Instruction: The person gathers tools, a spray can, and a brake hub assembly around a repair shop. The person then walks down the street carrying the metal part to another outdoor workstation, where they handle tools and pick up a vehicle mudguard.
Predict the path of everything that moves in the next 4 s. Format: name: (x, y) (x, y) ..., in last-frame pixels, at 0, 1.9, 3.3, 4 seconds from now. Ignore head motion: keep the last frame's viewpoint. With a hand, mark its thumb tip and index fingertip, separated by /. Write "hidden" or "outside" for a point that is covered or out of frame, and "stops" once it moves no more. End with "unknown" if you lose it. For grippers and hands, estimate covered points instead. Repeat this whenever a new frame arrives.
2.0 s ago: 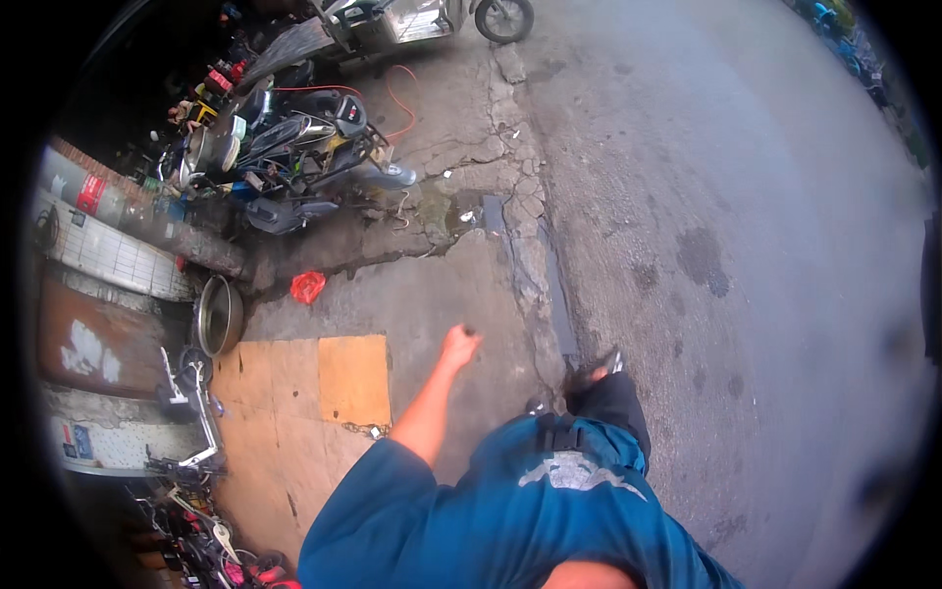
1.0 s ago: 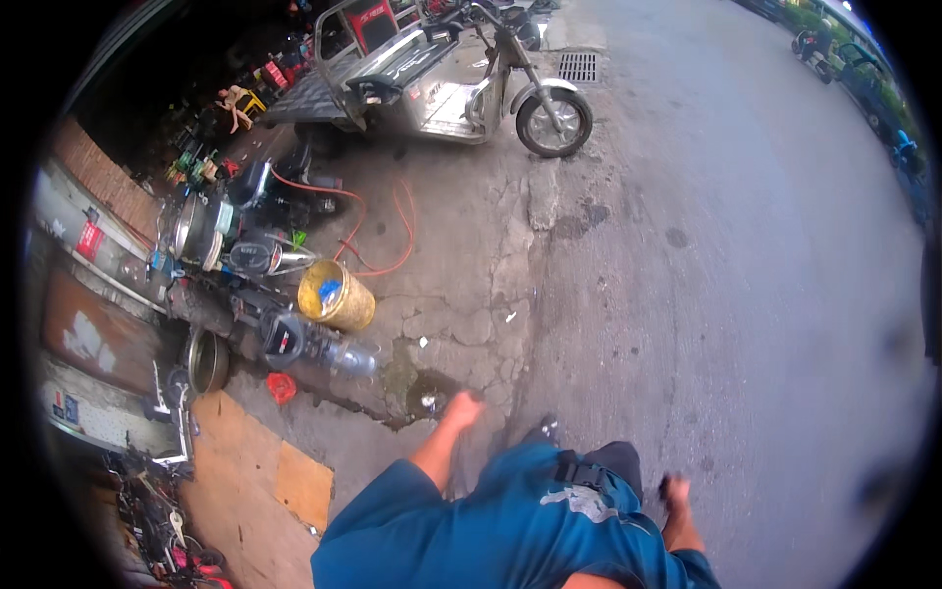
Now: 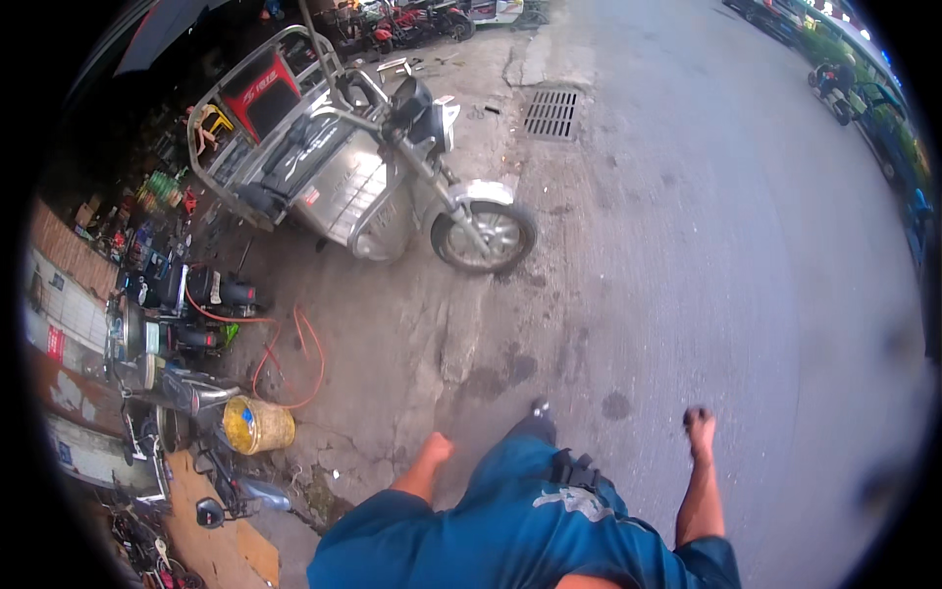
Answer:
small slim metal tool: hidden (477, 120) (408, 72) (406, 51)
left hand: (453, 447)/(446, 446) (484, 119)/(482, 124) (412, 69)/(411, 73) (409, 48)/(407, 52)
right hand: (689, 412)/(686, 416) (596, 96)/(597, 98) (480, 38)/(482, 41) (457, 24)/(460, 28)

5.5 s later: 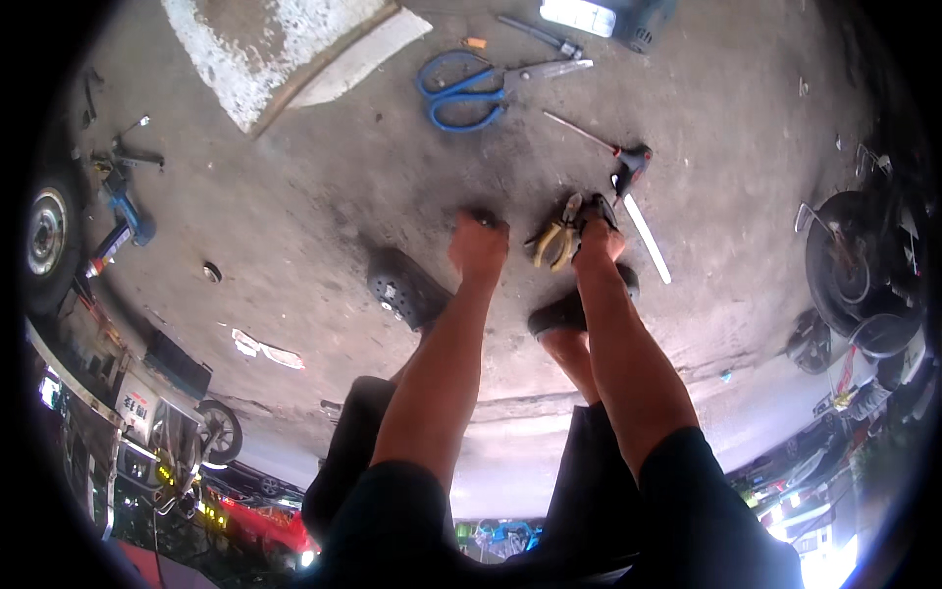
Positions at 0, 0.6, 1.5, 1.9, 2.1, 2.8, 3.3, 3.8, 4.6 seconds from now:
black and red T-handle wrench: (621, 158) (630, 168) (611, 341) hidden hidden hidden hidden hidden hidden
L-shaped metal socket wrench: (542, 35) (562, 34) (369, 520) hidden hidden hidden hidden hidden hidden
left hand: (503, 224)/(476, 220) (512, 59)/(519, 37) (417, 449)/(429, 430) outside unknown
right hand: (586, 208)/(591, 211) (606, 153)/(616, 150) (580, 264)/(613, 305) unknown

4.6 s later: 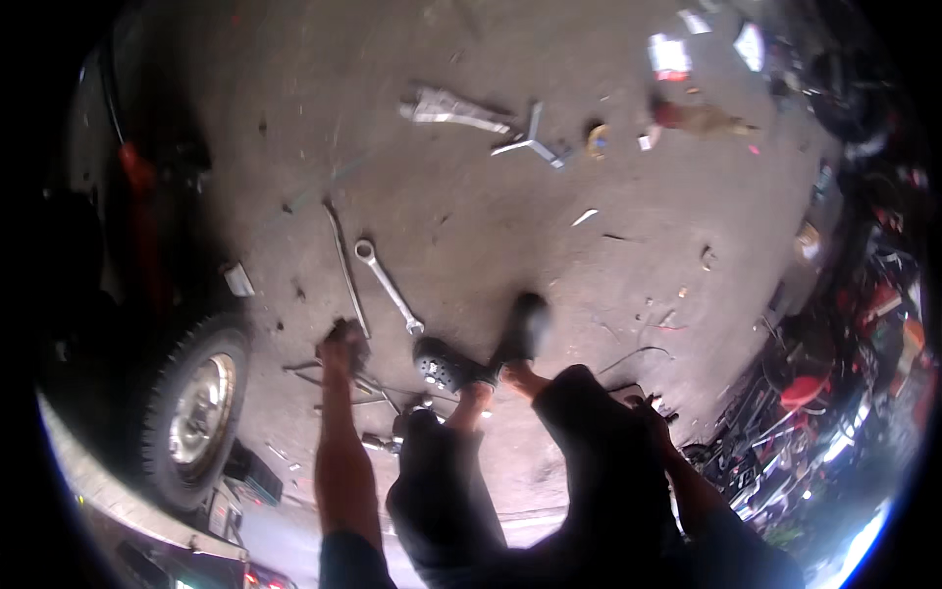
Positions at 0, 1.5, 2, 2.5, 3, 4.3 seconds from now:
black and red T-handle wrench: (636, 399) (892, 185) hidden hidden hidden hidden
right hand: (634, 418)/(633, 403) (888, 167)/(880, 173) unknown

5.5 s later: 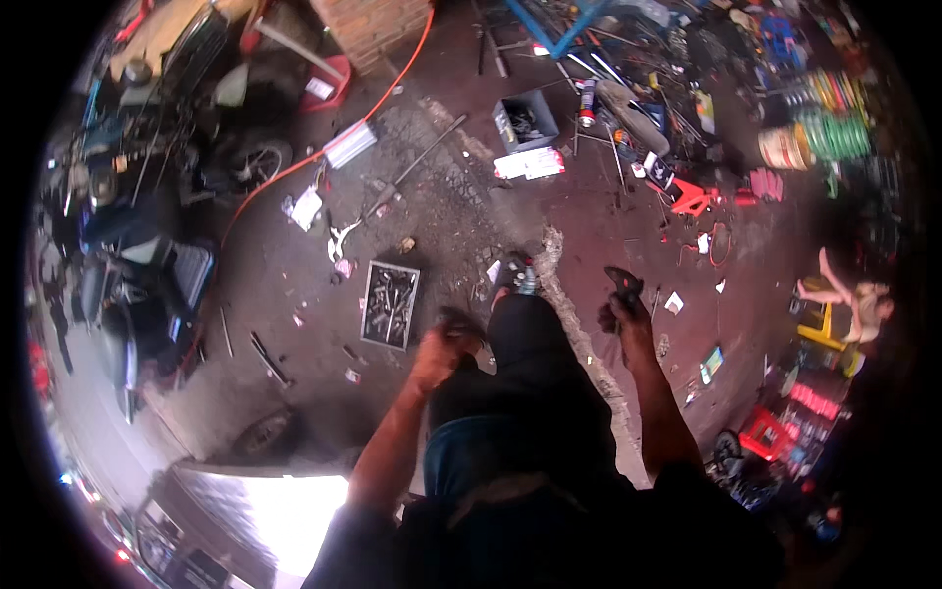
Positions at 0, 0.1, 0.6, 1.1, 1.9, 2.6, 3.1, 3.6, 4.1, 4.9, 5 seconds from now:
black and red T-handle wrench: (624, 287) (620, 268) (662, 200) outside hidden hidden hidden hidden hidden hidden hidden
left hand: (471, 342)/(468, 327) (532, 330)/(532, 311) (636, 254)/(629, 243) (642, 11)/(635, 6) outside (723, 223)/(723, 221) (747, 306)/(745, 304) (755, 420)/(754, 419) (773, 377)/(770, 370) (757, 462)/(757, 460) (765, 463)/(766, 460)
right hand: (620, 298)/(616, 292) (615, 279)/(609, 273) (671, 201)/(654, 197) (717, 254)/(711, 255) (600, 349)/(599, 350) (559, 379)/(549, 373) (669, 529)/(664, 532) outside outside (655, 523)/(646, 521) (652, 505)/(645, 502)

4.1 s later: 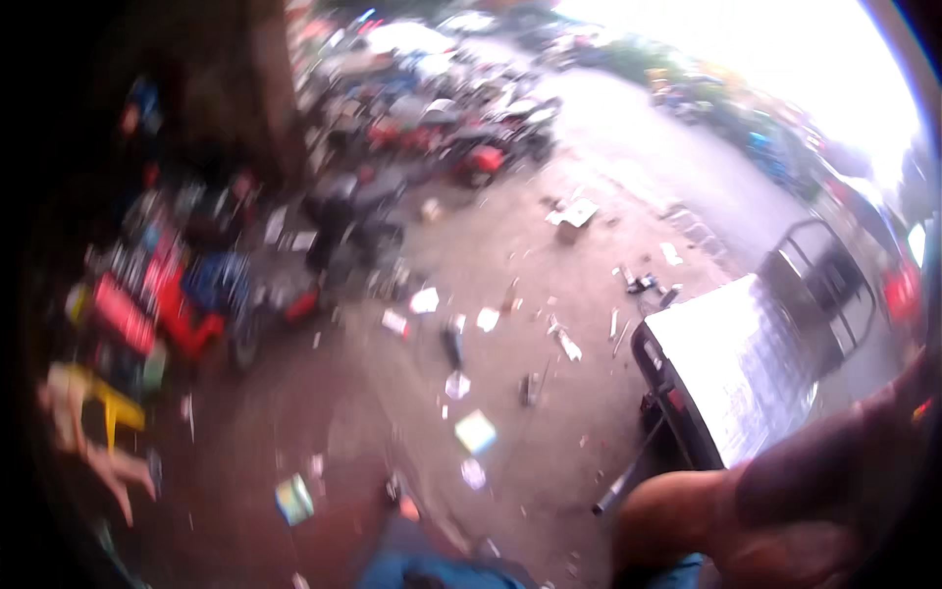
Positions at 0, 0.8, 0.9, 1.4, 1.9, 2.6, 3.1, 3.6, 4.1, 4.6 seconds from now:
metal puller bar with bolts: (530, 389) (530, 389) (530, 389) (530, 389) (530, 389) (530, 389) (554, 395) (578, 447) (392, 490) (352, 445)
left hand: outside (294, 465)/(291, 460) (277, 460)/(272, 456) (354, 317)/(354, 315) (467, 325)/(464, 321) (517, 387)/(514, 386) (529, 395)/(532, 390) (539, 344)/(539, 343) (545, 314)/(548, 316) (570, 441)/(579, 442)
right hand: (609, 415)/(628, 384) (532, 486)/(541, 484) (528, 506)/(535, 506) (533, 417)/(541, 418) (597, 459)/(602, 469) (548, 411)/(554, 415) (548, 408)/(554, 411) (566, 456)/(572, 472) (392, 489)/(390, 477) (353, 451)/(355, 443)

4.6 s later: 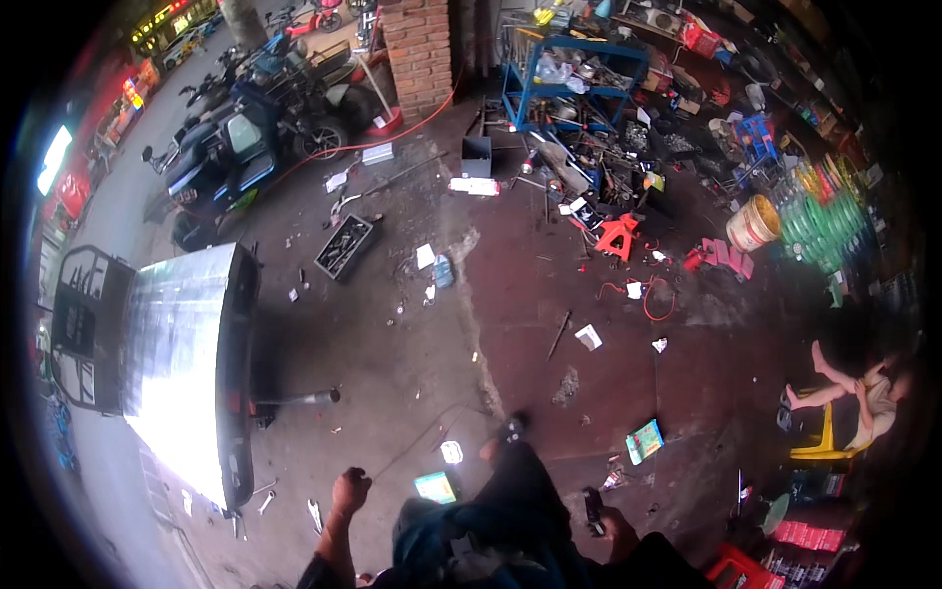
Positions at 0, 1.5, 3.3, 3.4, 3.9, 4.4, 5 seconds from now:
metal puller bar with bolts: (593, 511) (565, 163) hidden hidden hidden hidden hidden
left hand: (368, 483)/(362, 474) (427, 226)/(423, 234) (621, 326)/(626, 328) (623, 348)/(626, 350) (548, 519)/(549, 518) (430, 560)/(434, 559) outside
right hand: (592, 509)/(588, 517) (575, 177)/(579, 190) (390, 306)/(390, 308) (389, 335)/(388, 335) (378, 384)/(376, 378) (297, 395)/(299, 389) (275, 470)/(275, 463)

